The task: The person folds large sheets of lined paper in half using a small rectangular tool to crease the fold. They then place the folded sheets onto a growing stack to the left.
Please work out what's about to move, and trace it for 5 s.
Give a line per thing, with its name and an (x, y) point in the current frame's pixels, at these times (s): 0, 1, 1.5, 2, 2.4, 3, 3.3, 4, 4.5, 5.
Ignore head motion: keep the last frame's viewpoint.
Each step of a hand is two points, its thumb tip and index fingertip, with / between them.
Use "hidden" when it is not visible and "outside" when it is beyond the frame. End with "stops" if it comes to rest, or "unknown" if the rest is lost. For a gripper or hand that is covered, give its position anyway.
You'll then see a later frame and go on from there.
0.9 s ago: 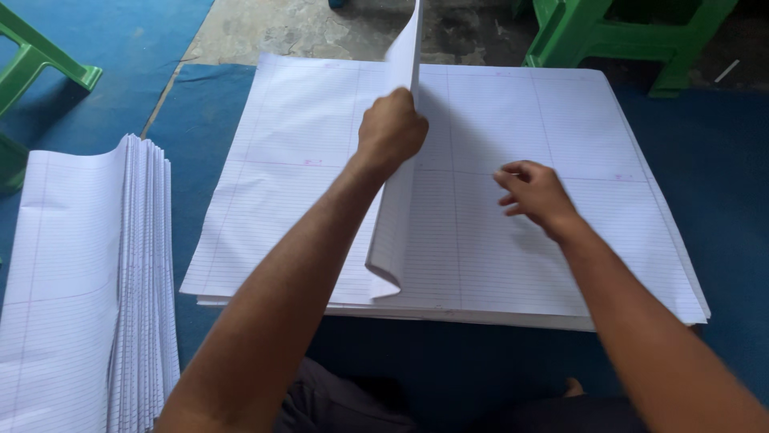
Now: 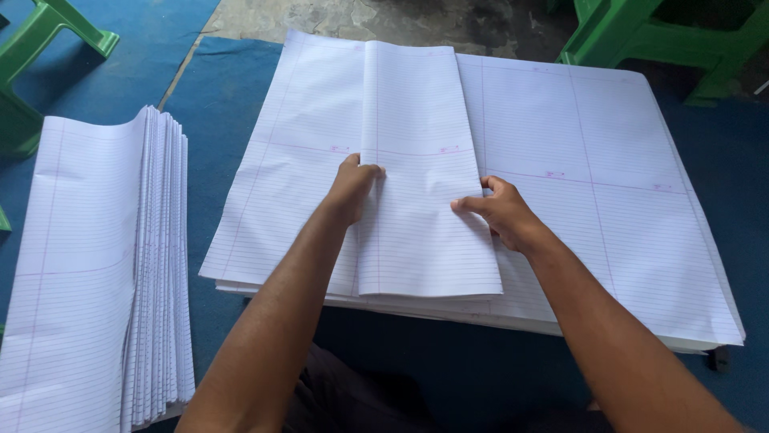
folded bundle of lined paper: (421, 168) (207, 161) (50, 230) (60, 270) (55, 274) (70, 270) (66, 272) (58, 279) stops
left hand: (380, 169)/(370, 161) (158, 163)/(148, 138) (4, 249)/outside (14, 292)/outside (18, 295)/outside (26, 286)/(4, 284) (23, 288)/(1, 283) (129, 225)/(126, 188) (333, 230)/(338, 197) (477, 261)/(484, 240)
right hand: (454, 203)/(470, 189) (232, 206)/(262, 182) (79, 285)/(116, 249) (77, 323)/(111, 287) (60, 333)/(113, 268) (98, 303)/(145, 262) (86, 301)/(143, 253) (150, 223)/(178, 165) (371, 219)/(400, 178) (527, 249)/(542, 228)

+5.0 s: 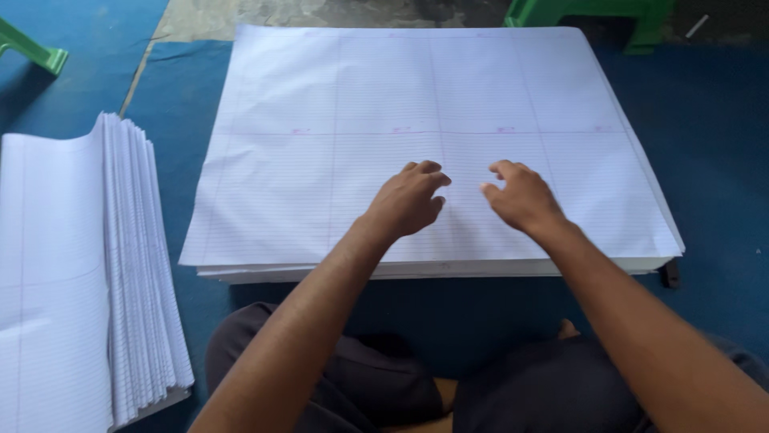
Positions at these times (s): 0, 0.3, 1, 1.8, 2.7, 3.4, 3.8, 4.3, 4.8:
bunch of large lined paper sheets: (440, 131) (440, 131) (442, 134) (443, 134) (447, 133) (457, 128) (461, 125) (458, 126) (446, 129)
left hand: (440, 201)/(445, 183) (482, 216)/(486, 197) (566, 232)/(575, 215) (576, 232)/(580, 212) (647, 203)/(617, 186) (606, 128)/(589, 140) (578, 106)/(570, 119) (571, 100)/(568, 112) (612, 95)/(582, 103)
right hand: (484, 187)/(497, 167) (597, 199)/(612, 186) (648, 216)/(665, 224) (644, 216)/(663, 220) (686, 239)/(690, 263) (664, 247)/(680, 255) (663, 245)/(695, 254) (660, 247)/(683, 251) (657, 246)/(677, 250)

